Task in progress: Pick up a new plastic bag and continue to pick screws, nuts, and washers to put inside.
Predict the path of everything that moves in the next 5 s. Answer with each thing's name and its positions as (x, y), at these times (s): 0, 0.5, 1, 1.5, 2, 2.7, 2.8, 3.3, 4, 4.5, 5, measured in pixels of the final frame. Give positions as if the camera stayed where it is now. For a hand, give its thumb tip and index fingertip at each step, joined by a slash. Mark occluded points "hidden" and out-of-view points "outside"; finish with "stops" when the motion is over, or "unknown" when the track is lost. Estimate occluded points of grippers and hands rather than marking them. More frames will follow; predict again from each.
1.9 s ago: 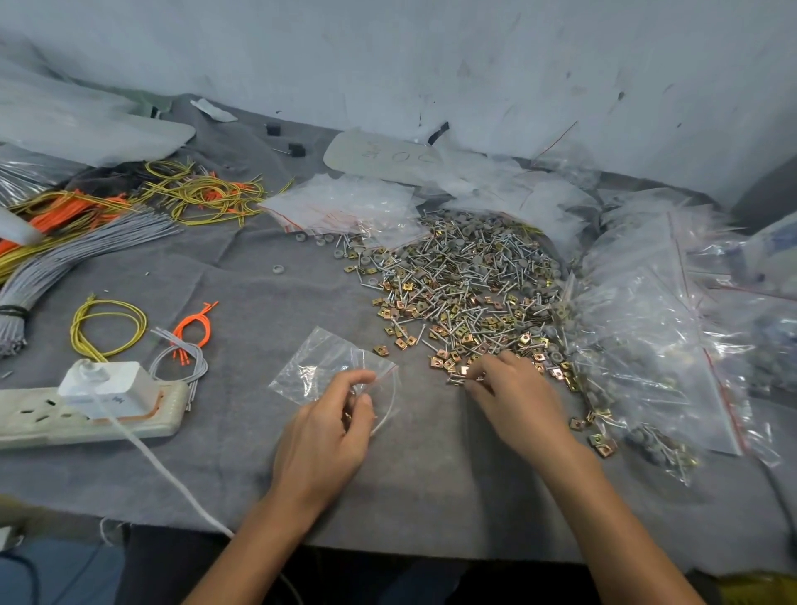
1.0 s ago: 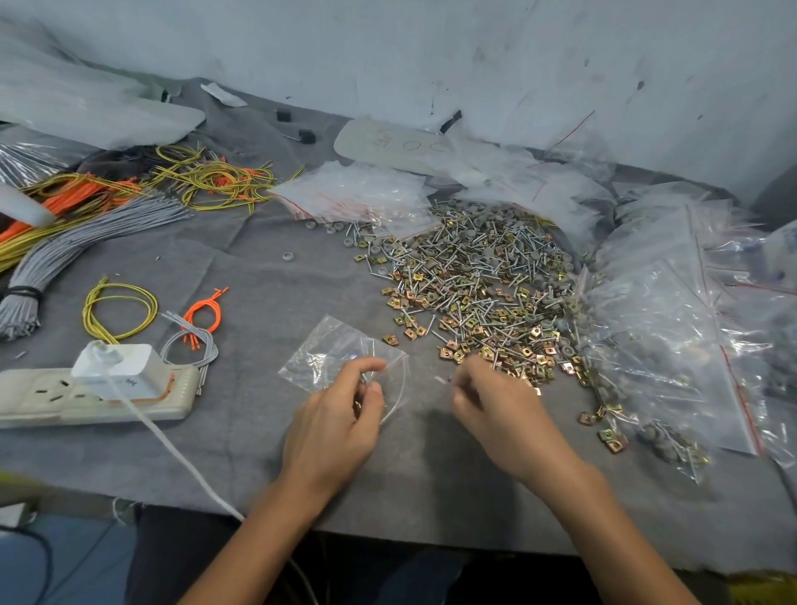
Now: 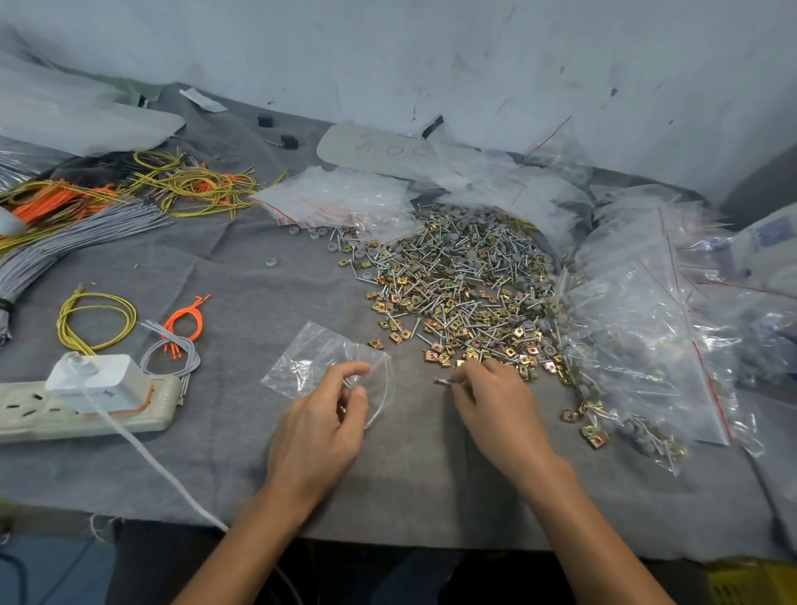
silver screw: (445, 382) (380, 397) hidden hidden hidden hidden hidden hidden hidden hidden hidden
right hand: (457, 382)/(453, 382) (392, 403)/(398, 404) (390, 387)/(390, 382) (469, 372)/(470, 377) (381, 394)/(391, 396) (497, 413)/(508, 418) (497, 416)/(515, 421) (519, 407)/(526, 414) (367, 389)/(373, 384) (361, 388)/(362, 390) (460, 292)/(453, 288)

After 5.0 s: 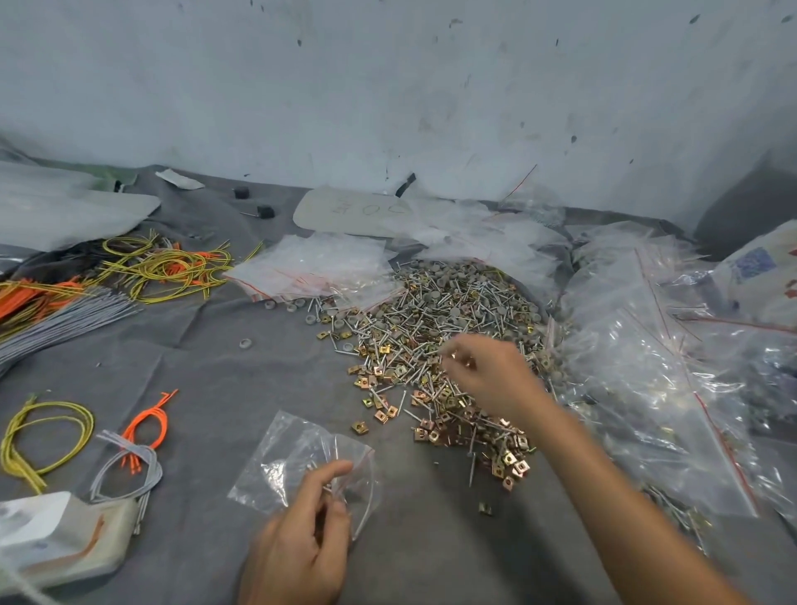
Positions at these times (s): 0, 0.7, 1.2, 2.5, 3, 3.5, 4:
left hand: (339, 507)/(358, 466) (339, 512)/(358, 460) (341, 508)/(362, 469) (337, 508)/(349, 464) (338, 503)/(350, 463) (336, 503)/(348, 461) (339, 500)/(342, 461)
right hand: (444, 362)/(436, 357) (457, 323)/(448, 316) (457, 326)/(453, 325) (428, 462)/(429, 463) (389, 488)/(383, 481) (404, 486)/(396, 482) (387, 509)/(390, 506)

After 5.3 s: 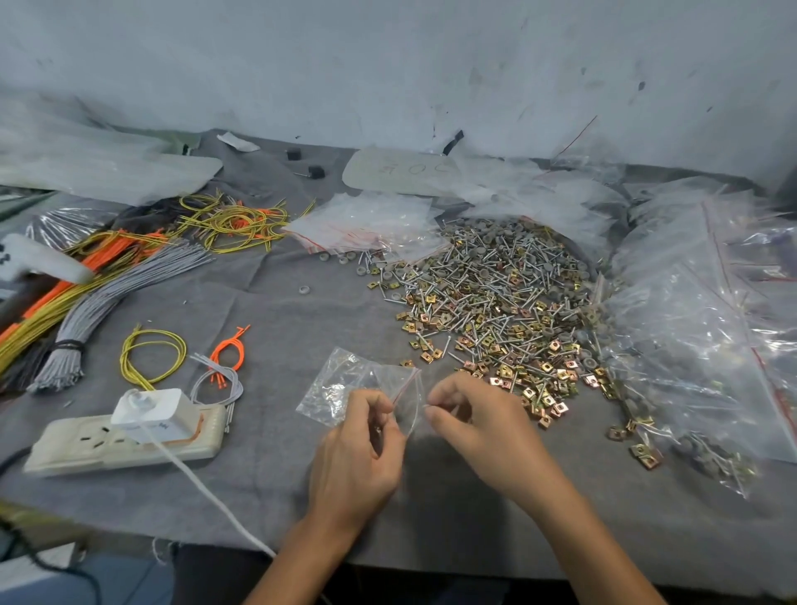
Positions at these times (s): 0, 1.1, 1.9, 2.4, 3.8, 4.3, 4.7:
right hand: (428, 414)/(432, 412) (405, 404)/(395, 400) unknown

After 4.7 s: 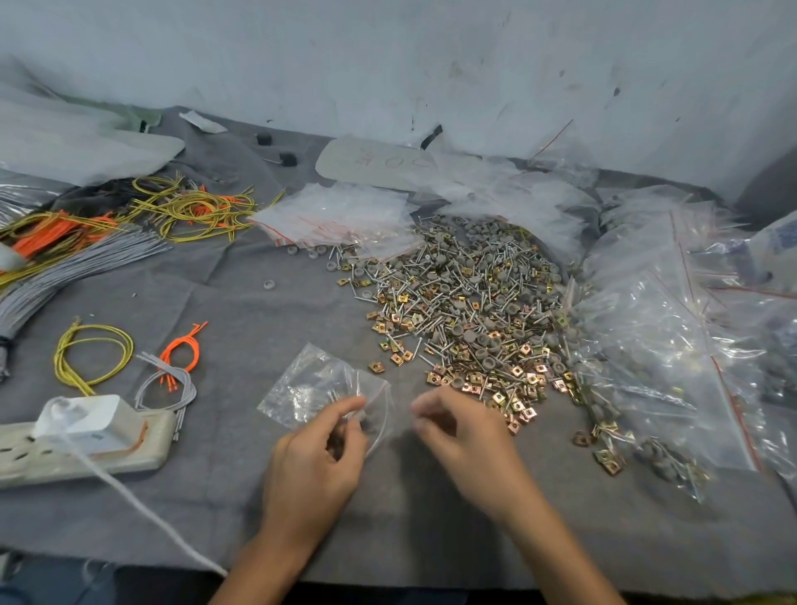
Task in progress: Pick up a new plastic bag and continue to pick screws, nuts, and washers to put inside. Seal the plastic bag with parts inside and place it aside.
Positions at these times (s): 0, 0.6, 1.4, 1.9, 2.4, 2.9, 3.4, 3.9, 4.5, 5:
small clear zip bag: (321, 393) (322, 390) (325, 395) (323, 395) (325, 397) (321, 393) (338, 401) (389, 402) (421, 435) (444, 430)
left hand: (357, 423)/(362, 398) (350, 423)/(363, 406) (361, 423)/(369, 398) (358, 423)/(367, 402) (359, 425)/(369, 402) (358, 424)/(366, 401) (377, 472)/(366, 436) (367, 399)/(365, 368) (403, 398)/(402, 380) (423, 394)/(434, 375)
right hand: (416, 424)/(413, 418) (357, 420)/(364, 419) (422, 408)/(417, 409) (386, 418)/(392, 417) (490, 363)/(490, 359) (378, 422)/(385, 421) (398, 396)/(383, 365) (427, 358)/(411, 353) (428, 382)/(427, 373) (437, 377)/(437, 377)

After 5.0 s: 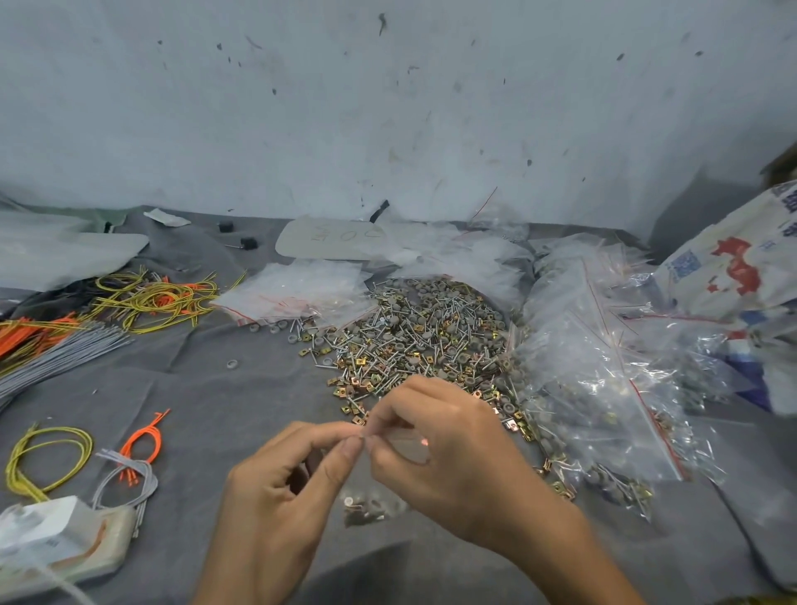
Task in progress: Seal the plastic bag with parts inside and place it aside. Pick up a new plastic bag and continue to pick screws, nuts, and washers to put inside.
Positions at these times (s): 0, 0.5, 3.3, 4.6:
left hand: (357, 449)/(369, 432) (361, 444)/(370, 435) (372, 488)/(380, 492) unknown
right hand: (370, 433)/(372, 433) (381, 436)/(381, 435) (662, 331)/(674, 339) unknown

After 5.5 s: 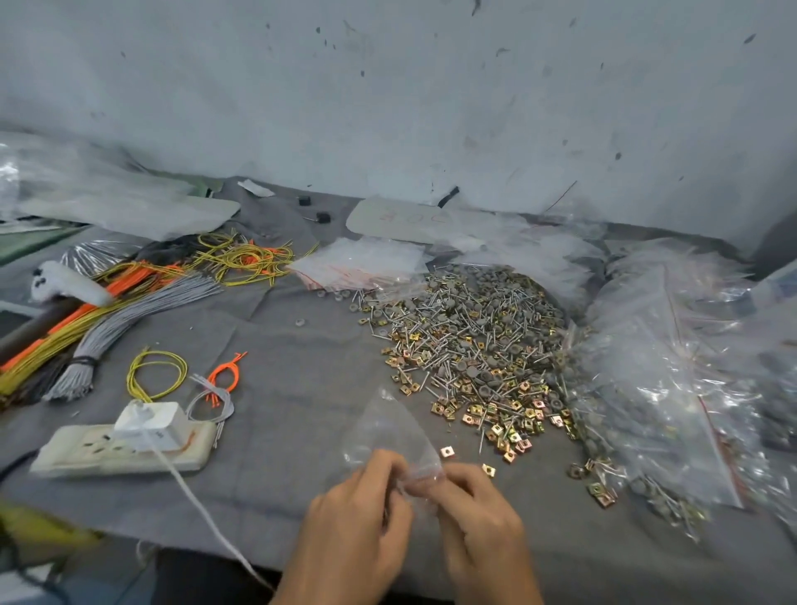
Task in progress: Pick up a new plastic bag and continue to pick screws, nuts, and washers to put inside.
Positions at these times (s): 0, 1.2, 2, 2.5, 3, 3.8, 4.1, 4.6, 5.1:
small clear zip bag: (389, 443) (345, 403) (336, 411) (337, 408) (336, 411) (335, 410) (338, 412) stops
square brass nut: (387, 395) (387, 395) (387, 395) (402, 404) (419, 414) hidden hidden hidden hidden
left hand: (410, 506)/(410, 472) (375, 421)/(390, 407) (366, 425)/(379, 407) (362, 419)/(374, 399) (363, 419)/(377, 396) (363, 418)/(377, 396) (365, 422)/(381, 401) stops
right hand: (437, 500)/(403, 482) (483, 469)/(483, 476) (412, 407)/(411, 410) (414, 385)/(409, 398) (422, 415)/(412, 404) (379, 421)/(376, 413) (442, 427)/(437, 422) (438, 443)/(444, 447) (382, 433)/(380, 429)

